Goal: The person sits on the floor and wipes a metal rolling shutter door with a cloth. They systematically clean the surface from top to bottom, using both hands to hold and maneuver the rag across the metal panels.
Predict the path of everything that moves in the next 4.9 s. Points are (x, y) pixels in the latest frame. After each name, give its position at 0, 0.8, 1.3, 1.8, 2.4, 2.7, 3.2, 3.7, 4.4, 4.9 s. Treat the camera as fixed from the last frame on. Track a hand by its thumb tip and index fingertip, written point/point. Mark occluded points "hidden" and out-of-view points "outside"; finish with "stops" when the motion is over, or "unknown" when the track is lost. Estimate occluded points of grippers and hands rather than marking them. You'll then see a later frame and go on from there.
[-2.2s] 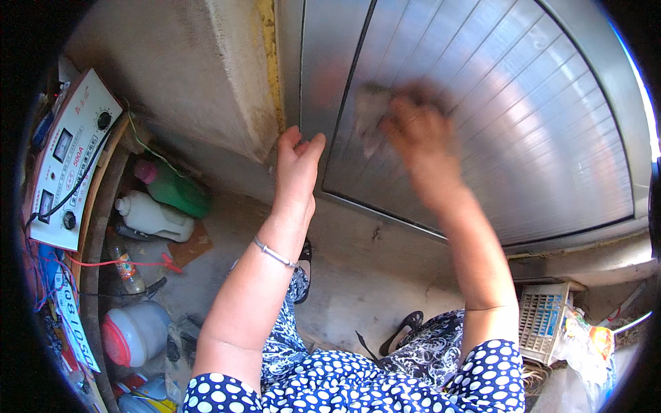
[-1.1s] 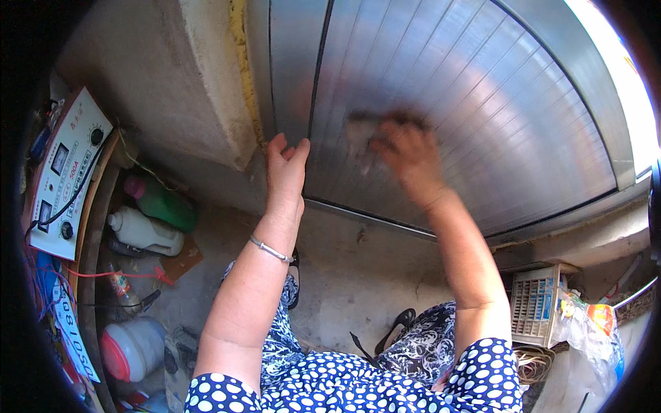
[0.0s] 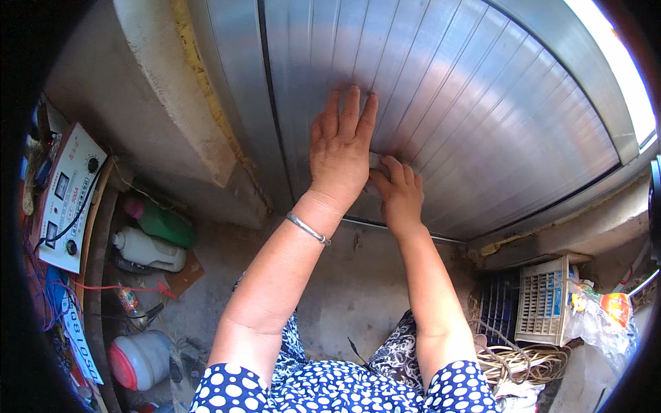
grey cleaning rag: (378, 165) (401, 219) (398, 223) (395, 223) (396, 222) (396, 220) (394, 220) (392, 217) (488, 142) (403, 96)
left hand: (356, 136)/(372, 99) (350, 133)/(372, 101) (350, 132)/(369, 101) (351, 130)/(373, 95) (350, 126)/(369, 92) (337, 128)/(350, 94) (333, 126)/(349, 86) (333, 125)/(347, 88) (332, 130)/(348, 97) (287, 107)/(285, 78)
right hand: (382, 187)/(374, 173) (422, 231)/(413, 203) (418, 237)/(409, 208) (416, 236)/(406, 208) (416, 236)/(406, 207) (416, 234)/(406, 205) (415, 233)/(406, 204) (412, 232)/(403, 203) (502, 174)/(519, 138) (418, 129)/(398, 107)

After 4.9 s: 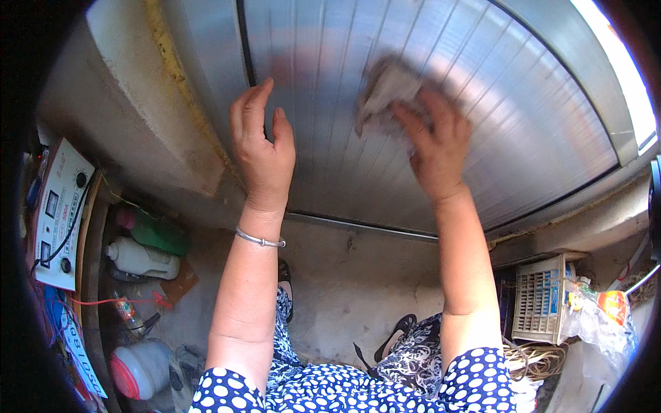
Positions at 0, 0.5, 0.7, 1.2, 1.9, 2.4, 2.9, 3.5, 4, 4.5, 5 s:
grey cleaning rag: (398, 98) (372, 201) (359, 127) (321, 114) (336, 193) (318, 28) (299, 136) (347, 242) (308, 200) (285, 223) (344, 200)
left hand: (276, 113)/(274, 83) (243, 107)/(236, 80) (237, 110)/(229, 86) (236, 117)/(228, 94) (228, 114)/(219, 93) (232, 117)/(224, 96) (239, 119)/(234, 96) (261, 121)/(259, 98) (270, 131)/(273, 105) (281, 143)/(285, 117) (270, 138)/(271, 113)
right hand: (413, 132)/(393, 110) (360, 209)/(352, 199) (384, 152)/(367, 137) (346, 136)/(320, 121) (321, 203)/(314, 196) (368, 46)/(321, 4) (315, 160)/(298, 145) (352, 239)/(350, 228) (316, 191)/(307, 187) (298, 211)/(292, 210) (361, 181)/(348, 177)

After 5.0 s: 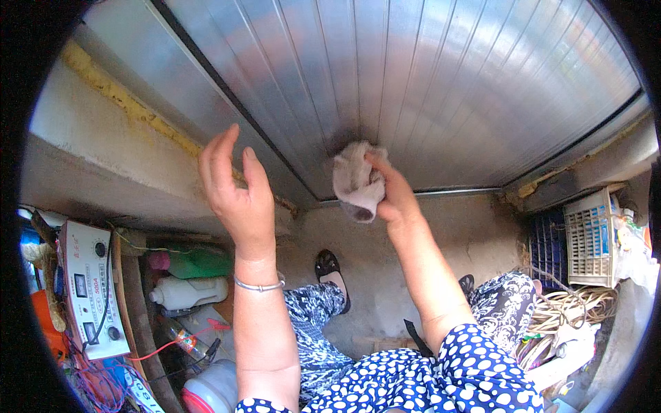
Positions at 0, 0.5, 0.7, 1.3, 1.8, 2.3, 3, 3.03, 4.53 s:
grey cleaning rag: (357, 181) (358, 196) (353, 203) (359, 200) (395, 166) (365, 209) (418, 123) (425, 114) (431, 92)
left hand: (243, 153)/(234, 128) (358, 271)/(360, 247) (362, 273)/(365, 252) (364, 286)/(365, 267) (364, 277)/(365, 260) (367, 286)/(372, 263) (363, 272)/(364, 255) (361, 270)/(362, 253) (362, 266)/(366, 243)
right hand: (369, 156)/(355, 155) (355, 176)/(344, 177) (349, 188)/(342, 189) (363, 187)/(356, 185) (393, 147)/(383, 143) (359, 199)/(356, 201) (428, 107)/(414, 104) (438, 85)/(418, 84) (446, 57)/(437, 54)

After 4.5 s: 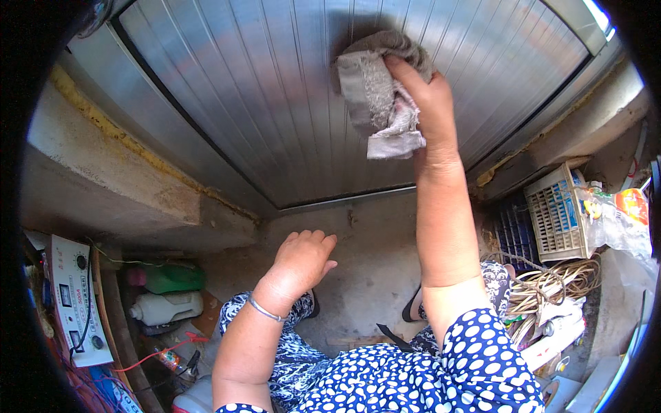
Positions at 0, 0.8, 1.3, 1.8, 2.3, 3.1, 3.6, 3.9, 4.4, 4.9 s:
grey cleaning rag: (380, 91) (354, 211) (395, 120) (373, 180) (365, 210) (402, 142) (372, 207) (384, 195) (434, 82) (382, 197)
left hand: (330, 263)/(332, 240) (338, 280)/(343, 251) (337, 269)/(341, 244) (339, 277)/(346, 250) (340, 278)/(346, 250) (338, 273)/(343, 247) (337, 280)/(343, 252) (340, 278)/(344, 249) (335, 267)/(339, 241) (339, 280)/(346, 252)
right hand: (393, 58)/(386, 57) (352, 206)/(354, 200) (408, 98)/(408, 92) (376, 164)/(376, 162) (370, 196)/(370, 196) (409, 124)/(413, 115) (375, 191)/(375, 188) (388, 182)/(391, 178) (452, 41)/(456, 37) (385, 185)/(389, 181)

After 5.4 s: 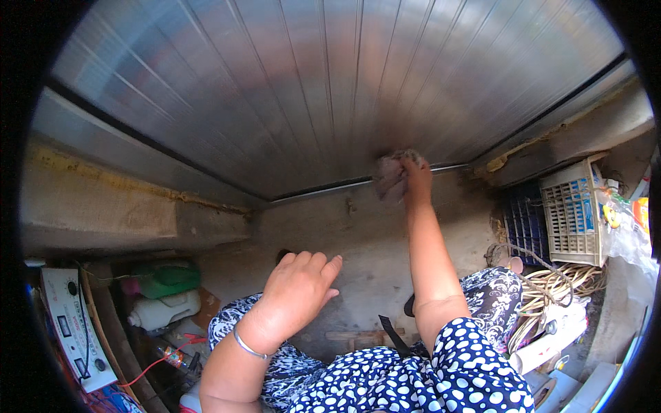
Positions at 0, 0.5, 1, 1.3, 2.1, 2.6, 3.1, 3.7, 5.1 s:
grey cleaning rag: (393, 174) (466, 60) (389, 183) (383, 192) (493, 69) (404, 180) (422, 166) (484, 92) (533, 71)
left hand: (332, 294)/(338, 261) (327, 279)/(333, 250) (329, 292)/(335, 261) (330, 290)/(335, 259) (325, 275)/(329, 245) (331, 289)/(338, 258) (332, 285)/(337, 255) (328, 275)/(331, 247) (328, 277)/(332, 248)
right hand: (402, 160)/(404, 154) (500, 20)/(498, 20) (395, 162)/(399, 163) (388, 175)/(390, 177) (524, 45)/(524, 41) (415, 165)/(414, 163) (431, 153)/(433, 150) (504, 73)/(509, 71) (560, 54)/(560, 49)

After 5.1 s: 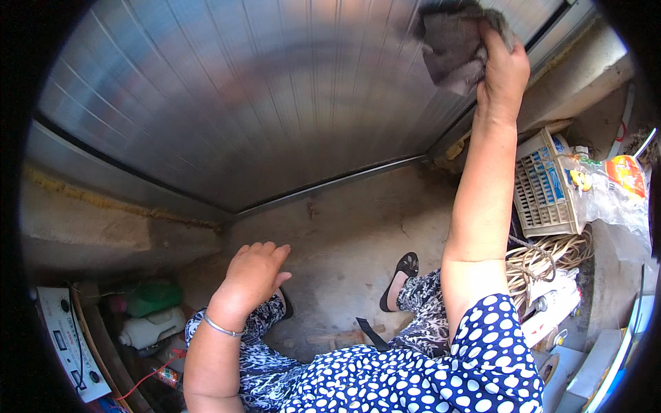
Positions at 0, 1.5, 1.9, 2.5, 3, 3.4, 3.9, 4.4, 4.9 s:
grey cleaning rag: (459, 47) (489, 40) (463, 109) (405, 164) (395, 157) (462, 35) (417, 123) (361, 181) (382, 120)
left hand: (285, 276)/(286, 248) (291, 270)/(292, 243) (289, 275)/(292, 245) (295, 276)/(300, 247) (295, 275)/(298, 247) (289, 272)/(289, 244) (298, 286)/(301, 258) (298, 291)/(301, 260) (288, 273)/(288, 247)
right hand: (483, 24)/(486, 20) (516, 23)/(517, 17) (476, 93)/(481, 93) (416, 152)/(414, 152) (405, 141)/(409, 142) (471, 14)/(488, 3) (403, 123)/(430, 119) (363, 171)/(369, 164) (385, 105)/(400, 97)

